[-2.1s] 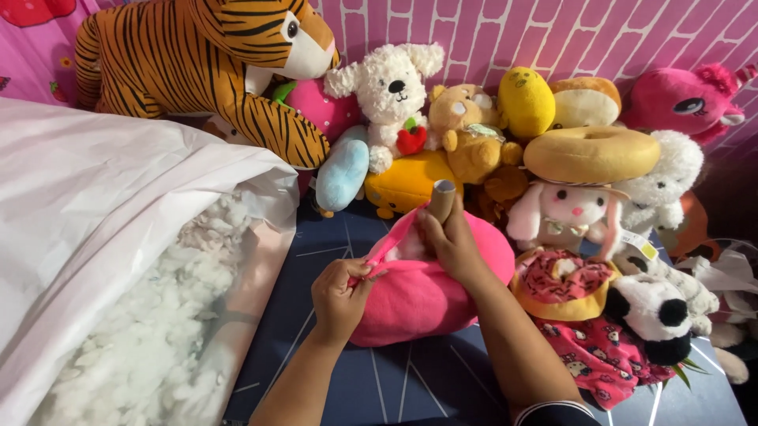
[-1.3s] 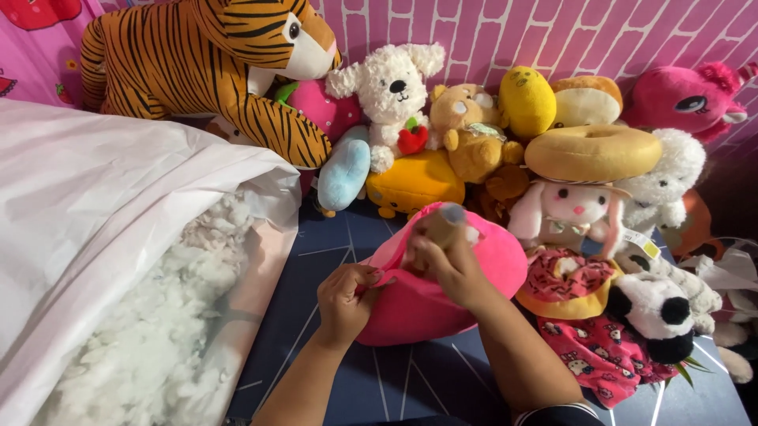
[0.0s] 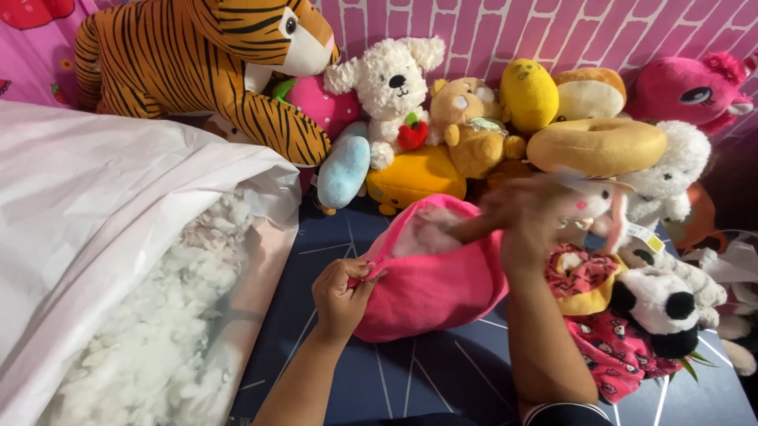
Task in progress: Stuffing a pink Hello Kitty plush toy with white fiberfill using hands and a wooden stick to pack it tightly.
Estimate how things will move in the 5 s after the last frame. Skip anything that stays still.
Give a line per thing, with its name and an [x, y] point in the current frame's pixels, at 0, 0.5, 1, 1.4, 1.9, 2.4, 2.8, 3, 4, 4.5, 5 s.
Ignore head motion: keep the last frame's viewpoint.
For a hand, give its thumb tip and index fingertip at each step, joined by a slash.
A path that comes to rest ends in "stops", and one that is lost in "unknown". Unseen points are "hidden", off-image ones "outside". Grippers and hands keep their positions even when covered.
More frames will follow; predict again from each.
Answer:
pink Hello Kitty plush: [431, 272] [432, 276] [425, 276] [427, 274] [430, 275] [424, 271] [425, 271] [416, 270] [427, 273] [425, 279] [428, 272]
wooden stuffing stick: [515, 209] [463, 211] [477, 206] [518, 222] [471, 222] [469, 208] [429, 225] [483, 232] [482, 206] [473, 198] [440, 218]
right hand: [523, 184]/[533, 176] [437, 200]/[428, 217] [471, 190]/[460, 202] [565, 221]/[549, 199] [458, 208]/[436, 218] [452, 197]/[437, 207] [421, 213]/[408, 216] [496, 224]/[493, 199] [464, 208]/[472, 187] [464, 192]/[459, 208] [418, 208]/[412, 222]

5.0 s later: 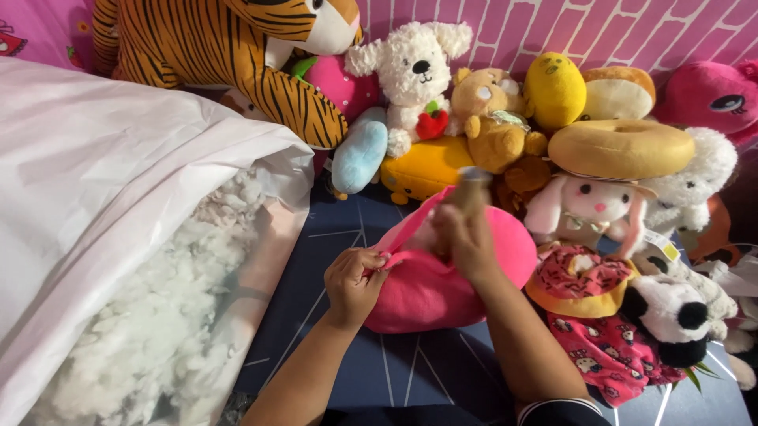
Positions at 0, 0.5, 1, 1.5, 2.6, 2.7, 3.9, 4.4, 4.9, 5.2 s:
pink Hello Kitty plush: [443, 265] [443, 263] [430, 257] [424, 297] [425, 289] [426, 289] [426, 287] [425, 289] [432, 284] [440, 287]
wooden stuffing stick: [462, 211] [460, 220] [509, 230] [497, 248] [468, 252] [476, 246] [457, 242] [485, 234] [601, 298] [528, 372]
left hand: [392, 253]/[385, 265] [385, 249]/[381, 263] [374, 248]/[370, 261] [408, 373]/[414, 373] [417, 315]/[396, 275] [418, 315]/[397, 274] [421, 321]/[416, 288] [424, 323]/[418, 289] [415, 313]/[401, 282] [395, 280]/[375, 243]
right hand: [440, 199]/[433, 213] [439, 216]/[430, 212] [522, 232]/[500, 211] [480, 258]/[488, 222] [454, 257]/[461, 227] [461, 248]/[471, 223] [441, 236]/[441, 217] [469, 226]/[475, 212] [616, 289]/[645, 251] [514, 342]/[510, 319]

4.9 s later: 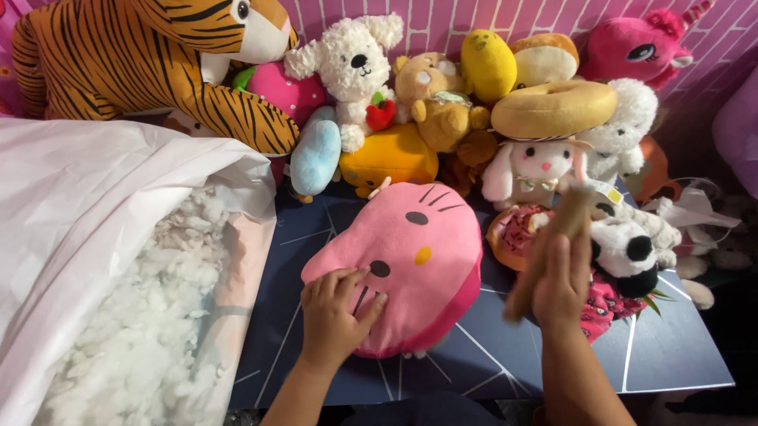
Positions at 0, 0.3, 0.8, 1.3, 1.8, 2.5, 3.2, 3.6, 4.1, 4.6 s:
pink Hello Kitty plush: [397, 267] [407, 271] [421, 280] [379, 277] [416, 263] [413, 264] [413, 265] [403, 267] [406, 262] [410, 262]
wooden stuffing stick: [547, 252] [499, 334] [443, 245] [452, 273] [566, 189] [563, 163] [521, 190] [440, 187] [436, 201] [529, 199]
left hand: [385, 298]/[366, 271] [363, 271]/[339, 239] [415, 365]/[414, 331] [365, 338]/[312, 247] [396, 305]/[357, 246] [385, 295]/[353, 253] [393, 293]/[357, 255] [392, 289]/[358, 259] [390, 285]/[357, 257] [383, 290]/[359, 257]
right hand: [557, 241]/[578, 202] [482, 309]/[477, 288] [442, 268]/[427, 240] [430, 311]/[404, 287] [585, 161]/[578, 174] [570, 131]/[582, 133] [524, 155]/[512, 172] [427, 188]/[423, 192] [409, 202]/[412, 209] [557, 175]/[556, 181]

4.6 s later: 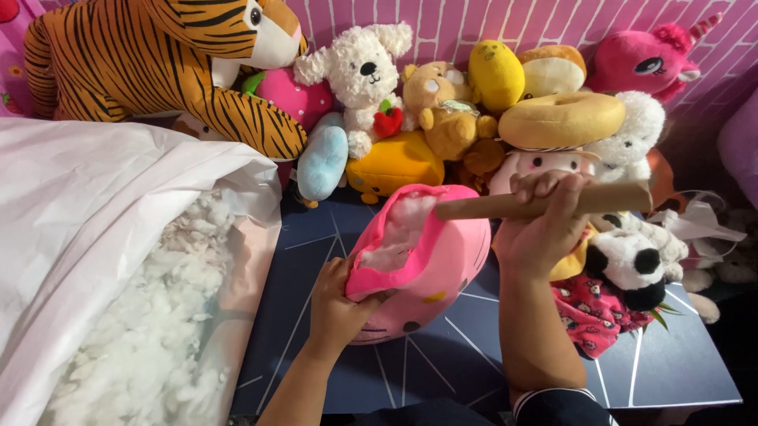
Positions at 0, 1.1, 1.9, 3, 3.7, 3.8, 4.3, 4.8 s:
pink Hello Kitty plush: [419, 265] [409, 259] [401, 260] [397, 256] stops
wooden stuffing stick: [542, 202] [538, 221] [455, 211] stops
left hand: [392, 293]/[368, 260] [358, 243]/[363, 239] [371, 324]/[329, 250] [338, 308]/[322, 274] stops
right hand: [571, 178]/[570, 185] [556, 209]/[569, 197] [443, 244]/[444, 199] [437, 236]/[438, 195] stops

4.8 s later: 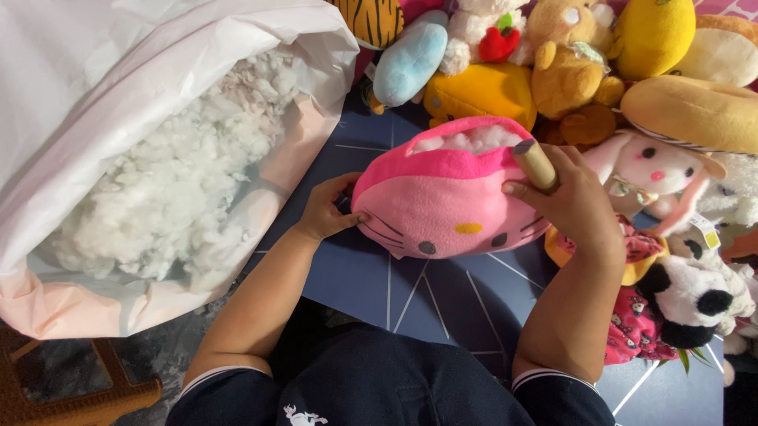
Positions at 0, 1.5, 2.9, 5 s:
pink Hello Kitty plush: [450, 191] [443, 240] [470, 203] [470, 237]
wooden stuffing stick: [537, 167] [493, 215] [669, 195] outside
left hand: [370, 222]/[369, 181] [381, 280]/[382, 213] [473, 276]/[491, 209] [399, 304]/[404, 306]
right hand: [506, 192]/[531, 149] [453, 212]/[458, 207] [570, 203]/[600, 176] [539, 232]/[569, 178]

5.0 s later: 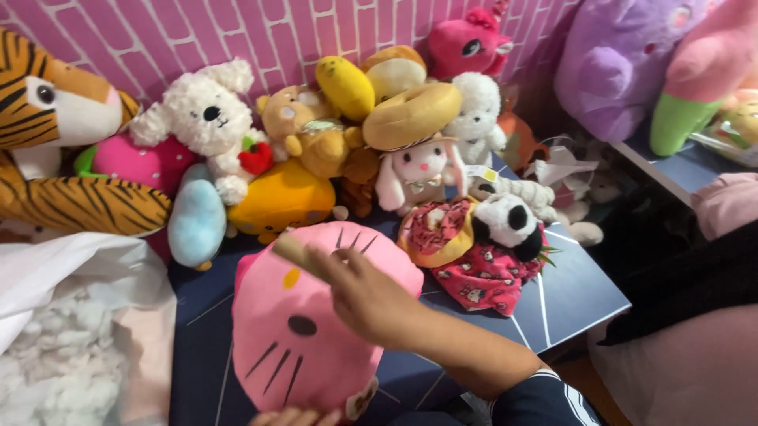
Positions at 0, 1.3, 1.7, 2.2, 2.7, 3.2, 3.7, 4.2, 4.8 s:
pink Hello Kitty plush: [317, 322] [320, 310] [315, 321] [321, 350] [306, 346] [280, 205] [279, 26] [274, 32] [286, 19]
wooden stuffing stick: [322, 265] [331, 215] [354, 224] [372, 242] stops
left hand: [329, 411]/[333, 409] [310, 372]/[295, 353] [241, 328]/[212, 305] [240, 288]/[258, 296] [194, 318]/[206, 318] [213, 279]/[213, 257] [286, 249]/[278, 229] [305, 253]/[300, 236] [304, 254]/[301, 240]
right hand: [338, 292]/[314, 248] [334, 219]/[325, 207] [352, 228]/[344, 221] [295, 296]/[288, 274] [299, 236]/[294, 215] [360, 253]/[354, 208] [333, 16]/outside [280, 35]/outside outside

